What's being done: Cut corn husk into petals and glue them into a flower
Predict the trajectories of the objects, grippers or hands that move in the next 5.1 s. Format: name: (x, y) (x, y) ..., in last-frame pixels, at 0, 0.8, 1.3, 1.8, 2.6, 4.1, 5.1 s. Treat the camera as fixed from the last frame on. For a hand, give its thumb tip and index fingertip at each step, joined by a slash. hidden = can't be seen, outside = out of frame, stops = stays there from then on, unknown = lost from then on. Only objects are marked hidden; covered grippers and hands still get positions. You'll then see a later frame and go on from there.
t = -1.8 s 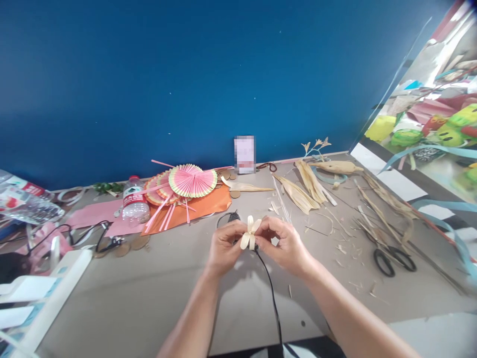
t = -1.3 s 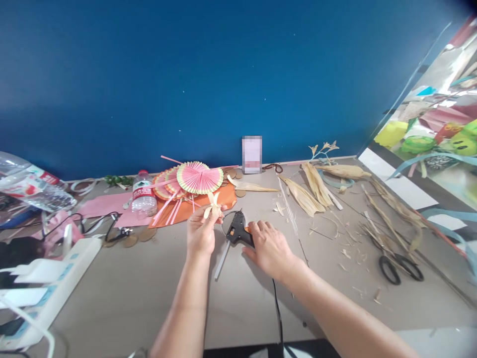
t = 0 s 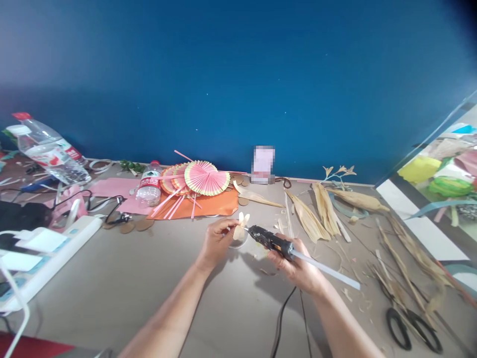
right hand: (267, 254)/(267, 252) (265, 251)/(268, 254) (264, 251)/(271, 256) (264, 251)/(273, 257) (262, 254)/(276, 258) stops

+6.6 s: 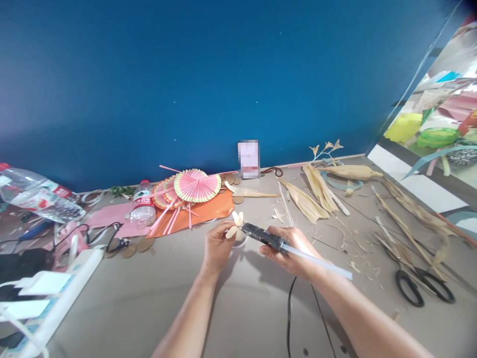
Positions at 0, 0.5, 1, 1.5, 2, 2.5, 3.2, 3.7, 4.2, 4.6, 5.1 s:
pale corn husk flower: (237, 226) (238, 226) (237, 226) (237, 226) (236, 226) (234, 225) (235, 226) (236, 226) (236, 226) (208, 216) (219, 216)
black hot glue gun: (263, 237) (264, 236) (263, 236) (263, 236) (265, 237) (265, 235) (265, 235) (265, 236) (266, 236) (265, 228) (251, 239)
left hand: (239, 230)/(242, 230) (239, 231)/(242, 228) (240, 231)/(242, 228) (240, 230)/(242, 227) (240, 231)/(242, 228) (240, 231)/(240, 228) (240, 230)/(240, 228) (240, 231)/(242, 228) (241, 232)/(241, 229) (216, 219)/(216, 221) (225, 219)/(224, 218)
right hand: (260, 248)/(277, 249) (259, 249)/(277, 249) (260, 249)/(276, 250) (260, 248)/(275, 250) (260, 249)/(277, 250) (262, 247)/(278, 249) (260, 247)/(277, 249) (261, 247)/(277, 249) (261, 247)/(277, 249) (264, 244)/(270, 239) (266, 251)/(259, 239)

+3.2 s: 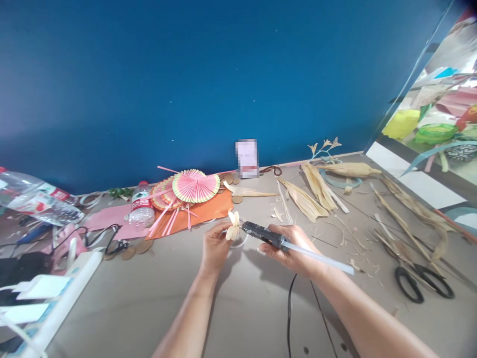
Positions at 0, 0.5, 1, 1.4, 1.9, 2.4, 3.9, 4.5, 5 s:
pale corn husk flower: (234, 226) (235, 225) (235, 225) (206, 217) (218, 216) (240, 225) (256, 215) stops
black hot glue gun: (264, 235) (264, 235) (264, 235) (264, 228) (250, 238) (253, 238) (255, 245) stops
left hand: (239, 230)/(239, 228) (239, 231)/(241, 228) (240, 232)/(240, 229) (214, 219)/(215, 221) (224, 219)/(223, 218) (244, 230)/(245, 228) (259, 219)/(260, 221) stops
right hand: (259, 246)/(276, 248) (260, 246)/(276, 248) (260, 246)/(276, 248) (263, 243)/(269, 238) (266, 250)/(259, 238) (265, 245)/(259, 228) (259, 216)/(258, 217) stops

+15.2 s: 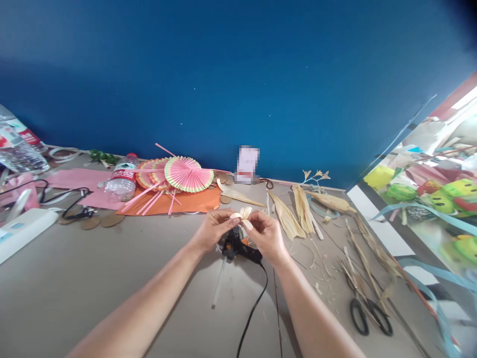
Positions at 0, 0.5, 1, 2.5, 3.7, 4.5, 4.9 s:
pale corn husk flower: (243, 218) (242, 218) (243, 218) (233, 214) (233, 222) stops
black hot glue gun: (233, 246) (233, 246) (233, 246) (233, 246) (267, 228) stops
right hand: (242, 223)/(245, 227) (244, 223)/(248, 221) (245, 222)/(248, 223) (246, 224)/(247, 220) (267, 234)/(264, 247) (263, 236)/(268, 251) (261, 237)/(265, 250)

